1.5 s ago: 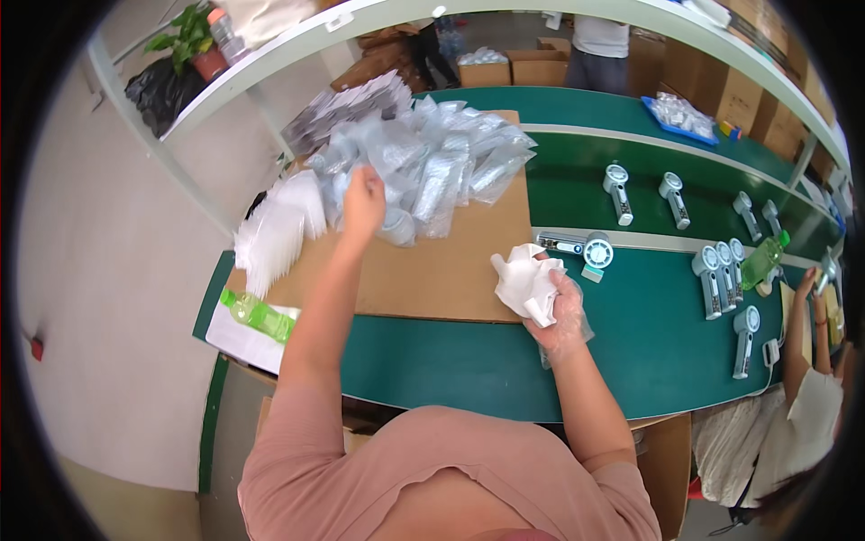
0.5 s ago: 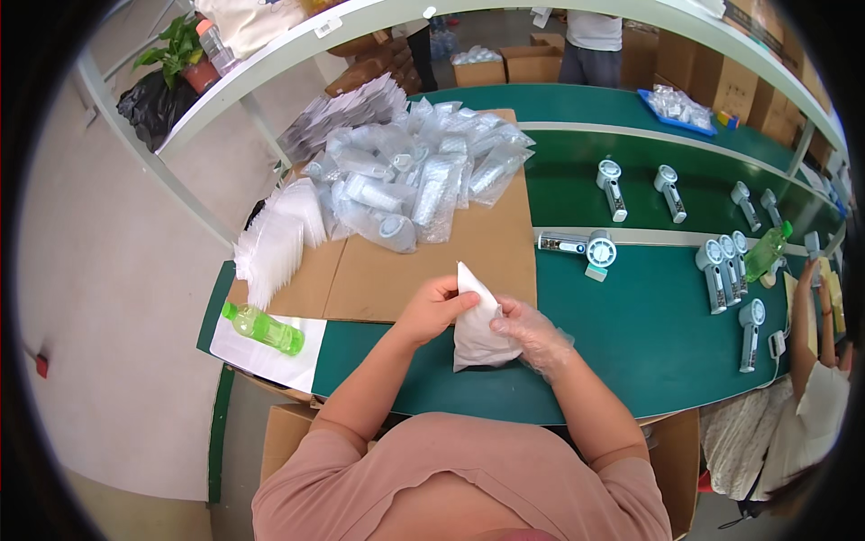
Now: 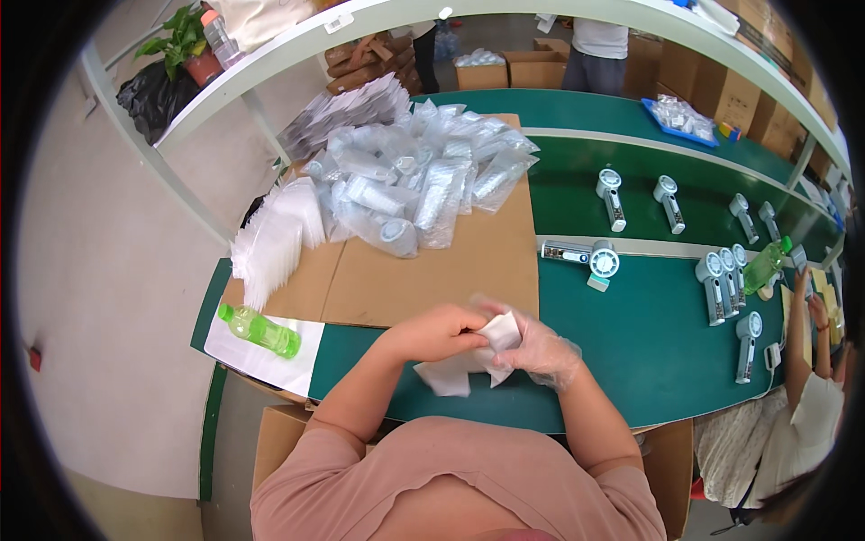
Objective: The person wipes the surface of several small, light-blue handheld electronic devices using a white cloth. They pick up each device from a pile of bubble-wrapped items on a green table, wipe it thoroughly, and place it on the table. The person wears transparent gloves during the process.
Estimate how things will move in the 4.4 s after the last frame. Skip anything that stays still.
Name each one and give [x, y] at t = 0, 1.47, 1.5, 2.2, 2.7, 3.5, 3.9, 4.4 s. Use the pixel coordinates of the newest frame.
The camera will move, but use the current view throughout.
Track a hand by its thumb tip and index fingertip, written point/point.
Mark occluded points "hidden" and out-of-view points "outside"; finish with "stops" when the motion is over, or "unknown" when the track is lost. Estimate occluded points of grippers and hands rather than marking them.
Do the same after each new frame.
white wiping cloth: [473, 354] [502, 324] stops
left hand: [481, 344]/[480, 339] [447, 279]/[449, 278] [447, 279]/[449, 278] [453, 285]/[452, 278] [454, 284]/[455, 281] [474, 305]/[473, 301] [474, 305]/[472, 301] unknown
right hand: [492, 364]/[482, 308] [524, 303]/[515, 300] stops

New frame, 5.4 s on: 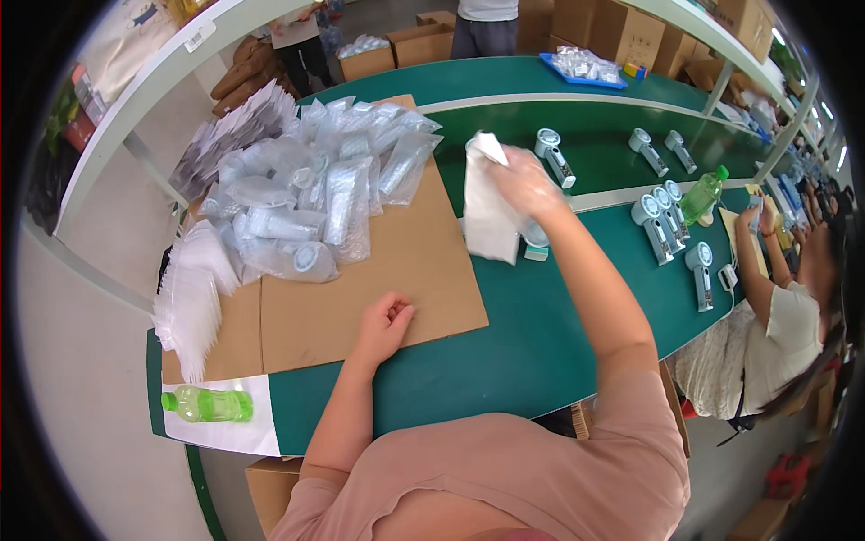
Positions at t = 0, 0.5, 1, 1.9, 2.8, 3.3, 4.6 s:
white wiping cloth: [488, 200] [507, 185] [521, 195] [513, 324] [527, 268] [432, 289] [441, 298]
light-blue handheld fan: [493, 149] [491, 145] [526, 152] [551, 308] [439, 316] [422, 352] [474, 298]
light-blue handheld fan: [554, 156] [554, 156] [552, 147] [631, 250] stops
left hand: [410, 309]/[409, 306] [403, 307]/[402, 305] [392, 303]/[392, 300] [447, 326]/[458, 306] [429, 338]/[407, 309] [423, 363]/[401, 342] [457, 346]/[439, 326]
right hand: [483, 161]/[485, 158] [497, 159]/[518, 160] [535, 181]/[533, 174] [522, 310]/[506, 301] [511, 277]/[510, 257] [408, 307]/[405, 271] [451, 286]/[435, 278]

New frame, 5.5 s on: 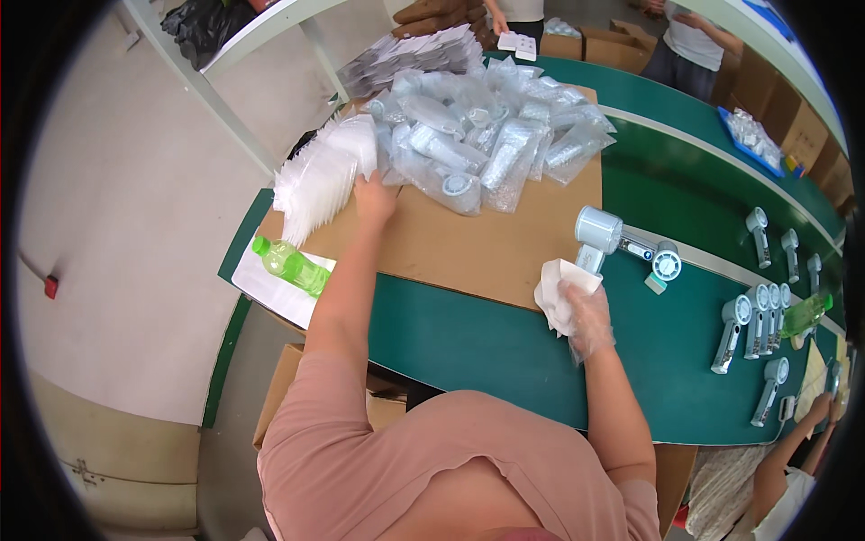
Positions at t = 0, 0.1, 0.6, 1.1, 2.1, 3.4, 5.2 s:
white wiping cloth: [560, 292] [559, 292] [561, 293] [555, 301] [523, 334] [535, 326] [589, 299]
light-blue handheld fan: [593, 243] [593, 243] [593, 242] [572, 245] [487, 257] [525, 258] [440, 207]
clear bubble-wrap bag: hidden hidden [364, 149] [442, 250] [462, 228] [511, 226] [430, 186]
left hand: [389, 189]/[378, 172] [385, 187]/[373, 169] [385, 178]/[377, 177] [484, 270]/[484, 266] [508, 287]/[512, 280] [532, 284]/[536, 283] [402, 116]/[401, 122]
right hand: [561, 283]/[566, 271] [560, 283]/[565, 270] [562, 285]/[568, 272] [558, 283]/[561, 274] [514, 308]/[512, 305] [527, 299]/[527, 299] [637, 286]/[594, 268]

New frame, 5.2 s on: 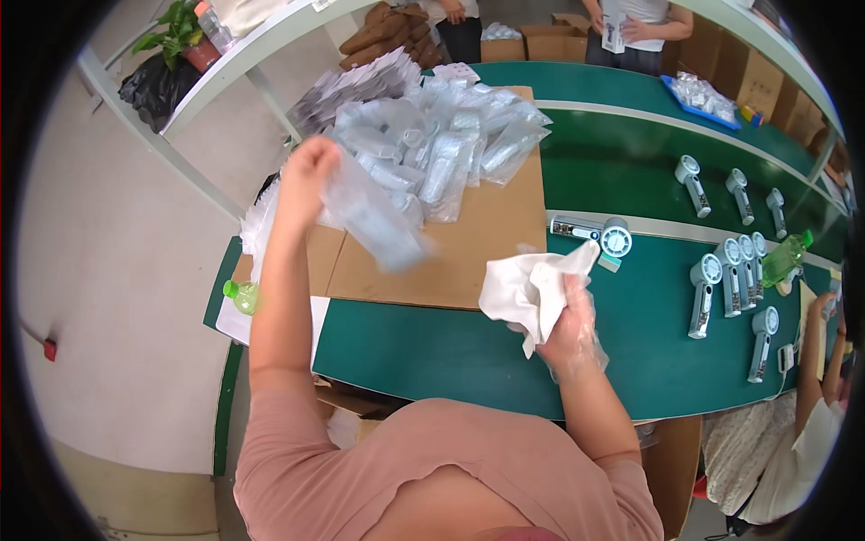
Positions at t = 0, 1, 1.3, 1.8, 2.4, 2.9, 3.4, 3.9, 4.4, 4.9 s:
white wiping cloth: [530, 288] [722, 154] [680, 178] [645, 140] [517, 266] [488, 270] [485, 275] [485, 266] [483, 269] [514, 283]
light-blue handheld fan: [383, 227] [353, 142] stops
light-blue handheld fan: [692, 184] [692, 184] [682, 165] [667, 140] [498, 270] [471, 302] [474, 308] [476, 303] [473, 306] [488, 276]
clear bubble-wrap bag: [372, 210] [364, 135] stops
left hand: [334, 151]/[335, 157] [462, 278]/[463, 264] [459, 280]/[459, 271] [464, 277]/[463, 271] [490, 313]/[495, 308] [472, 323]/[458, 301] [477, 328]/[460, 307] [476, 329]/[460, 308] [475, 330]/[460, 308] [495, 320]/[479, 301]
right hand: [576, 267]/[531, 257] [724, 150]/[733, 146] [678, 191]/[691, 195] [670, 149]/[659, 145] [526, 268]/[506, 281] [504, 301]/[522, 274] [499, 267]/[495, 252] [483, 274]/[483, 259] [482, 276]/[482, 268] [523, 251]/[503, 236]

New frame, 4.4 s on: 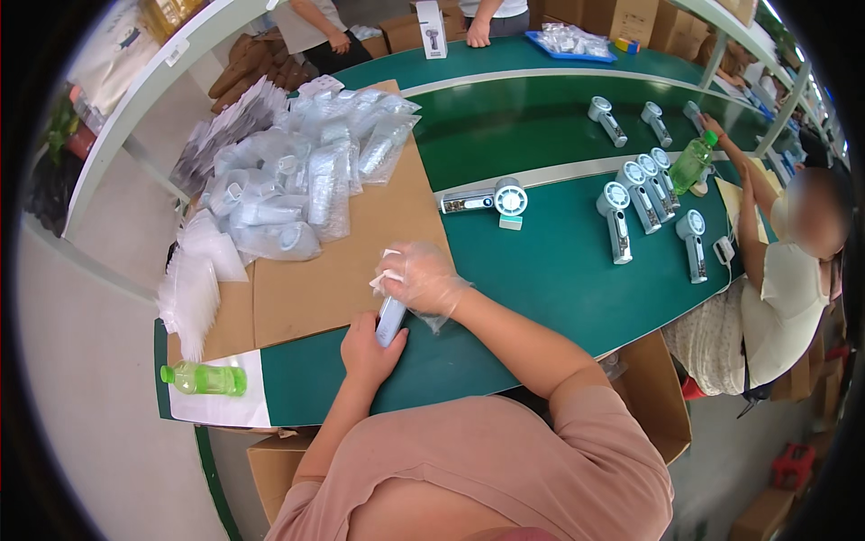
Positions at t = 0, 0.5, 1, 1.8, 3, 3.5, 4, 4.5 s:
white wiping cloth: [387, 273] [420, 276] [385, 274] [417, 260] [414, 288] [416, 314] [427, 326] [399, 309]
light-blue handheld fan: [392, 311] [393, 277] [401, 277] [435, 250] [401, 226] [369, 291] [365, 274] [359, 255]
clear bubble-wrap bag: hidden hidden hidden hidden [310, 282] [305, 281] [312, 243] [309, 190]
left hand: [402, 333]/[379, 318] [416, 317]/[394, 305] [420, 300]/[411, 291] [425, 317]/[415, 302] [351, 297]/[346, 298] [346, 286]/[353, 288] [386, 279]/[380, 272] [348, 249]/[347, 235]
right hand: [388, 280]/[385, 272] [418, 242]/[394, 234] [396, 292]/[373, 268] [410, 258]/[399, 252] [409, 280]/[401, 260] [399, 304]/[403, 296] [391, 300]/[396, 295] [392, 283]/[377, 296]

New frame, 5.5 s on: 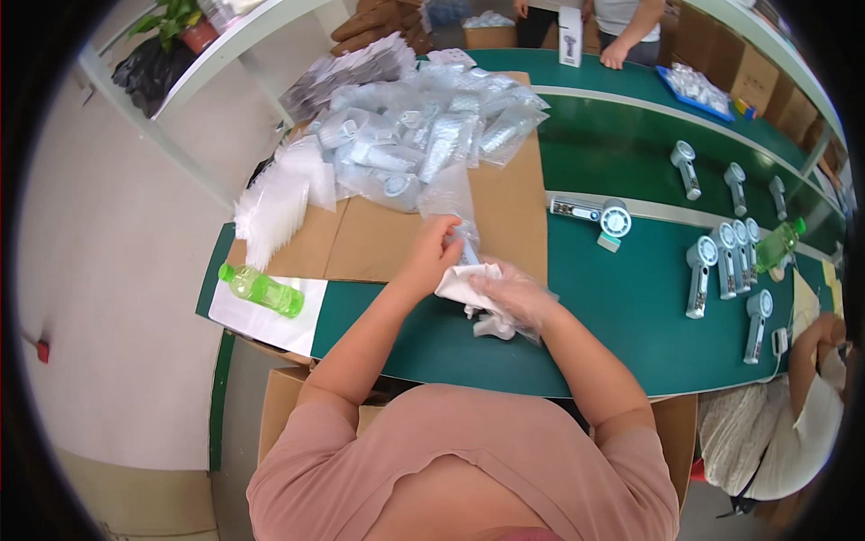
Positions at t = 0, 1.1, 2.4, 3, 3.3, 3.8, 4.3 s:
white wiping cloth: [473, 292] [545, 266] [658, 156] [559, 225] [572, 223] [494, 247] [512, 259]
light-blue handheld fan: [462, 246] [445, 207] [393, 112] stops
light-blue handheld fan: [685, 168] [685, 168] [666, 149] [535, 204] [483, 240] [485, 285] [489, 233]
clear bubble-wrap bag: [449, 210] [437, 192] [387, 108] stops
left hand: [457, 245]/[458, 226] [395, 123]/[397, 131] [444, 270]/[447, 262] [545, 256]/[540, 235] [486, 285]/[468, 264] [486, 307]/[471, 281] [495, 283]/[473, 255]
right hand: [471, 278]/[468, 270] [558, 249]/[547, 233] [663, 159]/[676, 159] [559, 210]/[533, 201] [583, 224]/[572, 213] [499, 248]/[508, 220] [518, 237]/[497, 234]

